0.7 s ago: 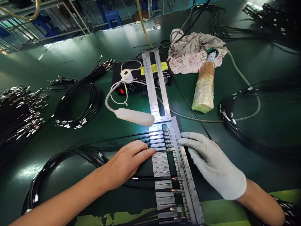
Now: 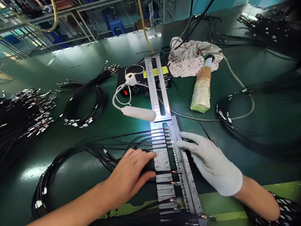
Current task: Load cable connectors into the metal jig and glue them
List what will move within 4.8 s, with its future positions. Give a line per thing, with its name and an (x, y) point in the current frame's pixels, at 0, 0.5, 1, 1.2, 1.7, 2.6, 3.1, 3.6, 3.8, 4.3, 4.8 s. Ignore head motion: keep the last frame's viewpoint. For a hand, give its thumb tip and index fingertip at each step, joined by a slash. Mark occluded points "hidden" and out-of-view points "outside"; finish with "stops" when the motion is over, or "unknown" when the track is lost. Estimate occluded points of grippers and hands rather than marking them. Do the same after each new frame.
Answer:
black cable with connector: (162, 171) (160, 173) (159, 149) stops
black cable with connector: (162, 173) (162, 173) (162, 173) (162, 173) (162, 173) (161, 170) (160, 155) stops
black cable with connector: (163, 183) (163, 183) (163, 183) (163, 183) (163, 183) (163, 183) (163, 183) (163, 183) (163, 183) (161, 169) (161, 159)
left hand: (151, 167)/(157, 158) (145, 174)/(150, 181) (139, 155)/(153, 149) (144, 156)/(152, 151) (143, 153)/(153, 149) (151, 173)/(158, 170) (142, 158)/(158, 155) (148, 156)/(161, 156) (143, 159)/(158, 154) (142, 176)/(153, 171) (138, 167)/(156, 160)
right hand: (194, 150)/(178, 142) (195, 150)/(181, 140) (194, 149)/(181, 140) (193, 149)/(181, 140) (191, 149)/(181, 140) (196, 153)/(181, 146) (194, 152)/(181, 144) (196, 156)/(177, 148) (196, 156)/(175, 149) (198, 157)/(183, 150) (197, 157)/(182, 150)

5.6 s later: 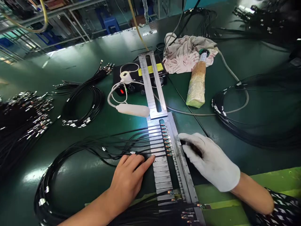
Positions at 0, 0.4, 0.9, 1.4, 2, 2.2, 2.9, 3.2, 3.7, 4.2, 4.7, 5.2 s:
black cable with connector: hidden hidden (135, 190) (146, 168) (160, 155) stops
black cable with connector: hidden hidden hidden (141, 182) (143, 179) (143, 179) (143, 179) (143, 179) (143, 179) (157, 164) (160, 159) (159, 160)
left hand: (142, 165)/(156, 156) (142, 216)/(142, 208) (108, 202)/(117, 203) (137, 174)/(141, 171) (147, 158)/(159, 155) (149, 157)/(158, 155) (147, 165)/(156, 156) (146, 162)/(159, 156) (141, 171)/(152, 161) (140, 166)/(147, 166) (146, 165)/(159, 160) (145, 166)/(157, 159)
right hand: (185, 148)/(177, 138) (177, 145)/(174, 141) (187, 151)/(184, 140) (187, 152)/(183, 141) (188, 146)/(182, 140) (192, 149)/(179, 143) (191, 153)/(175, 151) (191, 152)/(177, 149) (193, 151)/(178, 149) (195, 150)/(178, 148) (191, 149)/(179, 147) (194, 153)/(177, 153)

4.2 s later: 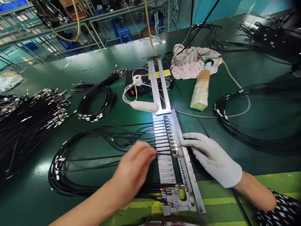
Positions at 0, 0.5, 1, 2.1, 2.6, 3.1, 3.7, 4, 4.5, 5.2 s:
black cable with connector: hidden hidden hidden hidden hidden hidden (162, 169) (166, 167) (165, 163) (165, 164)
left hand: (147, 154)/(153, 155) (152, 156)/(162, 154) (149, 158)/(161, 153) (154, 161)/(160, 160) (152, 162)/(160, 158) (147, 172)/(159, 165) (145, 174)/(154, 172) (143, 173)/(162, 167) (147, 167)/(163, 163) (156, 179)/(164, 170)
right hand: (196, 149)/(181, 145) (193, 147)/(182, 144) (195, 151)/(180, 148) (197, 155)/(184, 149) (195, 154)/(185, 148) (198, 156)/(184, 152) (197, 155)/(184, 151) (196, 155)/(184, 150) (194, 154)/(184, 150) (194, 153)/(184, 151)

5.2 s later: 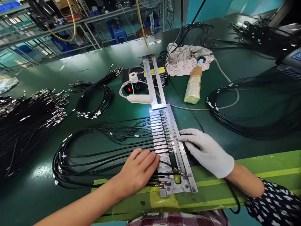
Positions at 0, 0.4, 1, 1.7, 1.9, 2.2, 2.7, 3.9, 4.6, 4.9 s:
black cable with connector: (166, 164) (163, 163) (163, 156) (163, 155) (163, 155) (163, 155) hidden hidden hidden hidden
black cable with connector: hidden hidden (168, 168) (168, 168) (168, 168) (168, 168) (168, 168) (164, 170) (158, 155) (159, 156)
left hand: (152, 164)/(159, 157) (145, 168)/(154, 164) (142, 166)/(159, 156) (148, 165)/(161, 156) (147, 161)/(159, 156) (147, 163)/(160, 157) (145, 163)/(158, 155) (152, 177)/(158, 174) (132, 159)/(151, 156) (133, 160)/(155, 156)
right hand: (187, 141)/(177, 139) (186, 142)/(177, 139) (187, 142)/(177, 139) (187, 142)/(177, 139) (187, 143)/(177, 139) (187, 142)/(177, 139) (187, 141)/(178, 140) (194, 188)/(195, 190) (190, 155)/(185, 153) (190, 154)/(185, 152)

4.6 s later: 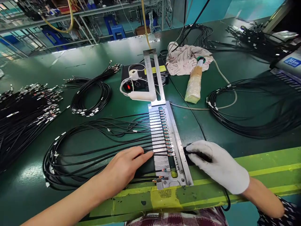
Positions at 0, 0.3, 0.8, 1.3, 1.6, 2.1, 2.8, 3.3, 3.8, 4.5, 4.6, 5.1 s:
black cable with connector: (155, 171) (155, 171) (155, 171) (158, 167) (162, 173) (162, 173) (162, 173) (162, 173) (162, 174) (162, 165) stops
left hand: (133, 159)/(153, 155) (134, 160)/(157, 155) (141, 169)/(153, 161) (148, 167)/(156, 165) (151, 178)/(159, 170) (144, 169)/(151, 167) (145, 166)/(157, 160) (147, 167)/(158, 160) (145, 179)/(154, 180) (140, 174)/(157, 165) (142, 173)/(158, 166) (144, 183)/(152, 174)

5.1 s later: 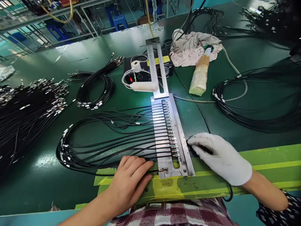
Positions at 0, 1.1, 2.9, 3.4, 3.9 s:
glue syringe with green cap: (207, 54) (207, 54) (230, 30) outside outside
tape-wrapped syringe sleeve: (200, 76) (200, 76) (200, 104) (200, 77) (201, 57)
black cable with connector: (153, 171) (166, 160) hidden hidden hidden
left hand: (146, 172)/(154, 164) (151, 169)/(165, 161) unknown
right hand: (195, 145)/(188, 145) (194, 143)/(188, 144) (199, 62)/(200, 49) unknown

